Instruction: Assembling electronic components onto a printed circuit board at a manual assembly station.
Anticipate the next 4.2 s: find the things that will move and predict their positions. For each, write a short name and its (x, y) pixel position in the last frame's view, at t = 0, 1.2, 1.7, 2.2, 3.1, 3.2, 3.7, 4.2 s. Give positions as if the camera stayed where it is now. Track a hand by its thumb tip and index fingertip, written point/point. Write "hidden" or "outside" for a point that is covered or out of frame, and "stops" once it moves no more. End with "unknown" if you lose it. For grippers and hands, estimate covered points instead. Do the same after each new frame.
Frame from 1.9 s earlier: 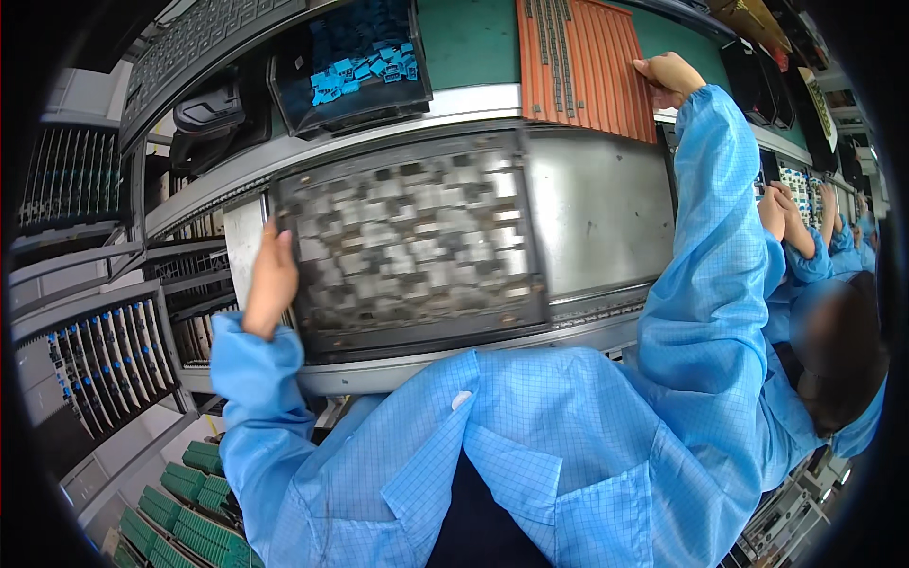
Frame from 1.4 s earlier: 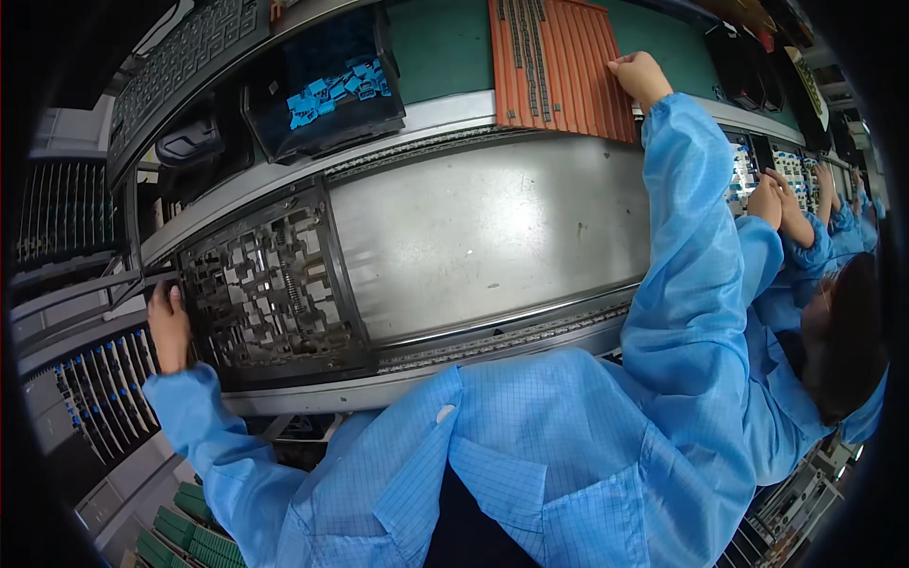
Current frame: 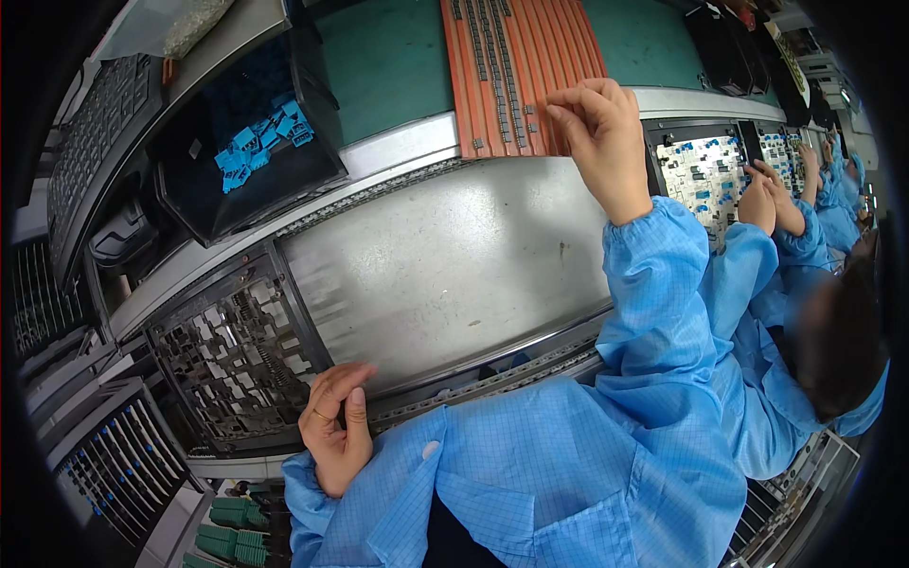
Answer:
left hand: (361, 387)/(368, 373) (348, 386)/(353, 373) (346, 384)/(355, 369) (347, 384)/(355, 368) (352, 395)/(352, 374) (353, 395)/(352, 375) (342, 395)/(345, 377) (336, 393)/(343, 375)
right hand: (564, 105)/(563, 96) (524, 105)/(536, 101) (533, 106)/(538, 102) (530, 174)/(521, 134) (508, 59)/(502, 31) (509, 57)/(504, 29) (551, 26)/(527, 1) (547, 34)/outside

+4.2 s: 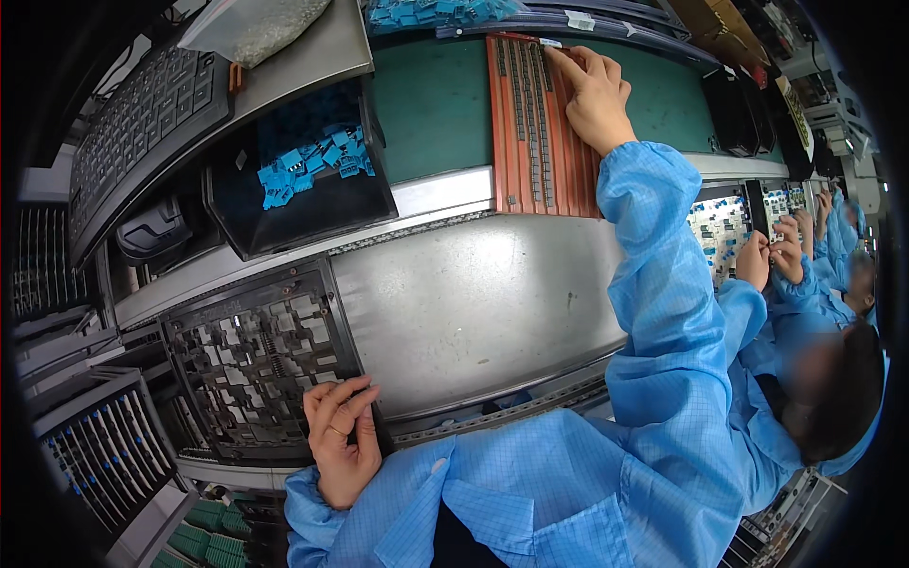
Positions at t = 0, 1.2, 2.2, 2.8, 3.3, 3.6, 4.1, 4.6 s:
black PCB carrier pallet: (256, 369) (256, 369) (256, 369) (256, 369) (256, 369) (256, 369) (311, 374) (325, 338)
white circuit board panel: hidden hidden hidden hidden hidden outside (296, 339) (287, 368)
left hand: (365, 406)/(376, 390) (361, 407)/(374, 390) (256, 462)/(239, 435) (104, 500)/(97, 500) (173, 566)/outside outside (174, 384)/(224, 365) (195, 309)/(196, 280)
right hand: (584, 90)/(550, 53) (573, 84)/(534, 43) outside outside (143, 531)/(127, 464) (195, 448)/(181, 426) (427, 209)/(380, 213) (392, 229)/(374, 212)

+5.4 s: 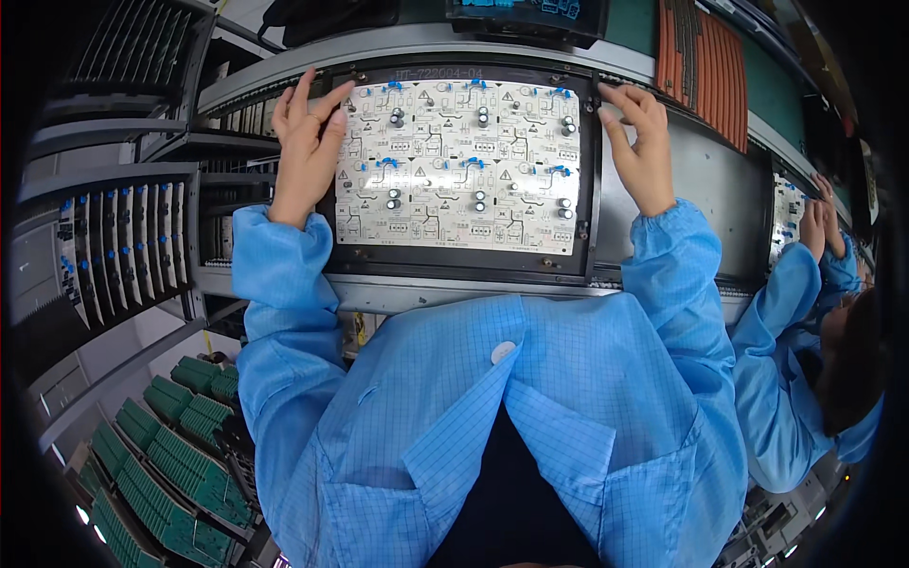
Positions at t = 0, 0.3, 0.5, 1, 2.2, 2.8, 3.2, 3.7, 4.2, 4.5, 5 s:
left hand: (342, 113)/(350, 87) (350, 105)/(351, 83) (357, 92)/(357, 73) (363, 88)/(355, 80) (314, 151)/(322, 129) (368, 257)/(364, 243) (341, 231)/(345, 219) (343, 224)/(341, 220) (295, 203)/(308, 182) (310, 188)/(316, 171) (606, 79)/(606, 66)
right hand: (608, 113)/(605, 84) (590, 110)/(592, 98) (595, 111)/(590, 99) (588, 104)/(574, 82) (604, 114)/(596, 94) (593, 237)/(589, 222) (574, 266)/(569, 247) (584, 236)/(589, 219) (670, 168)/(675, 153) (679, 105)/(685, 91) (663, 98)/(666, 87)

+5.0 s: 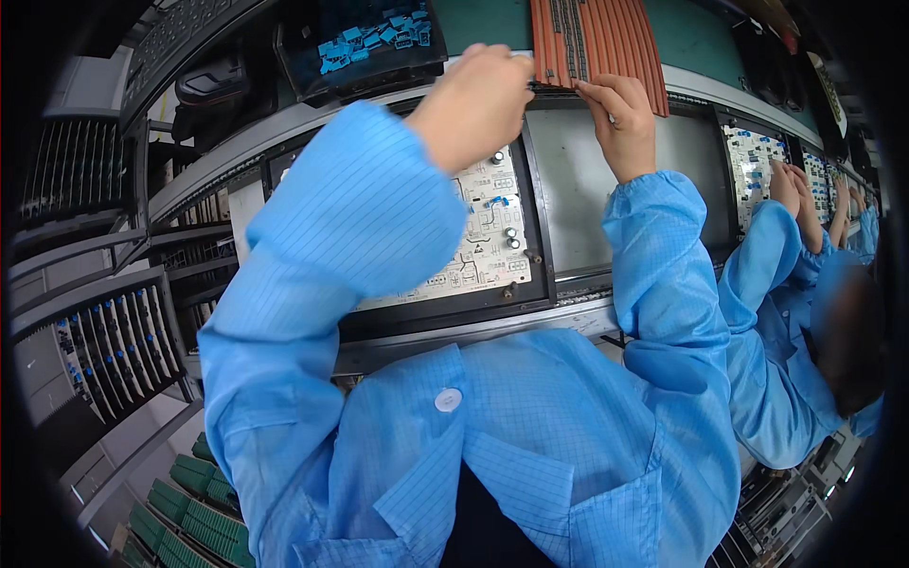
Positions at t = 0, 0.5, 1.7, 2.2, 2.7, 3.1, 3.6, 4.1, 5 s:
small black IC chip: (575, 85) (598, 85) (528, 153) (485, 141) (465, 164) (471, 163) (444, 165) (444, 165) (457, 157)
left hand: (519, 96)/(518, 81) (544, 80)/(544, 72) (275, 233)/(277, 217) (257, 217)/(260, 206) (257, 220)/(262, 211) stops
right hand: (587, 94)/(586, 82) (601, 92)/(607, 84) (536, 163)/(534, 146) (495, 152)/(486, 134) (490, 158)/(483, 143) (490, 173)/(486, 157) (487, 183)/(490, 164) (490, 193)/(489, 165) (495, 173)/(490, 156)

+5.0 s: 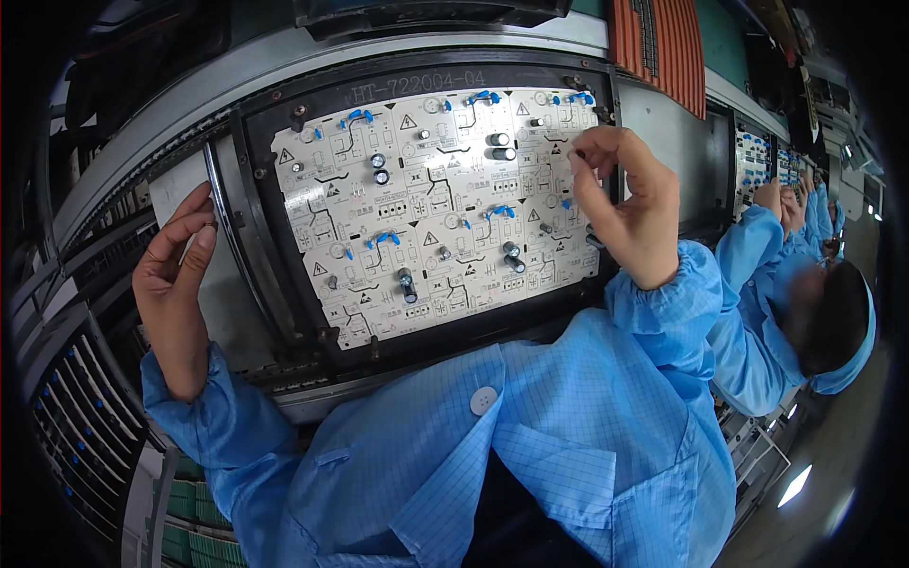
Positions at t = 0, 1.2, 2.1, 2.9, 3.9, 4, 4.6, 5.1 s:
orange grooved chip tray: (656, 35) (656, 35) (656, 35) (626, 22) (647, 42) (639, 26) outside outside
small black IC chip: (579, 153) (547, 120) (570, 110) (686, 107) (699, 130) (698, 106) outside hidden
left hand: (208, 231)/(211, 214) (219, 240)/(220, 229) (213, 246)/(218, 238) (211, 237)/(213, 227) (200, 232)/(203, 222) (200, 232)/(203, 221) (194, 226)/(198, 212) (192, 230)/(196, 216)
right hand: (582, 166)/(582, 144) (575, 132)/(573, 114) (590, 131)/(590, 114) (693, 107)/(671, 101) (699, 132)/(680, 115) (698, 110)/(676, 93) outside outside

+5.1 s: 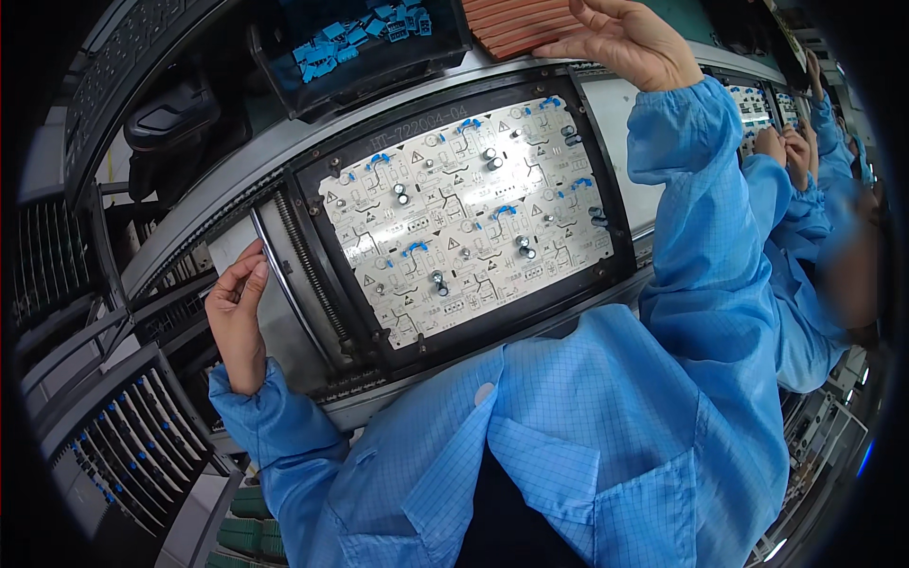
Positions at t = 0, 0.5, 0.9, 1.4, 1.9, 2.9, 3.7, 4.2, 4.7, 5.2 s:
orange grooved chip tray: (525, 20) (504, 49) (525, 26) stops
left hand: (261, 268)/(263, 257) (262, 269)/(265, 258) (264, 271)/(266, 260) (264, 270)/(266, 259) (258, 273)/(262, 264) (268, 279)/(269, 270) stops
right hand: outside outside (583, 11)/(545, 14) (601, 30)/(575, 34) (560, 140)/(557, 123) (558, 137)/(548, 119) (547, 142)/(551, 128) stops

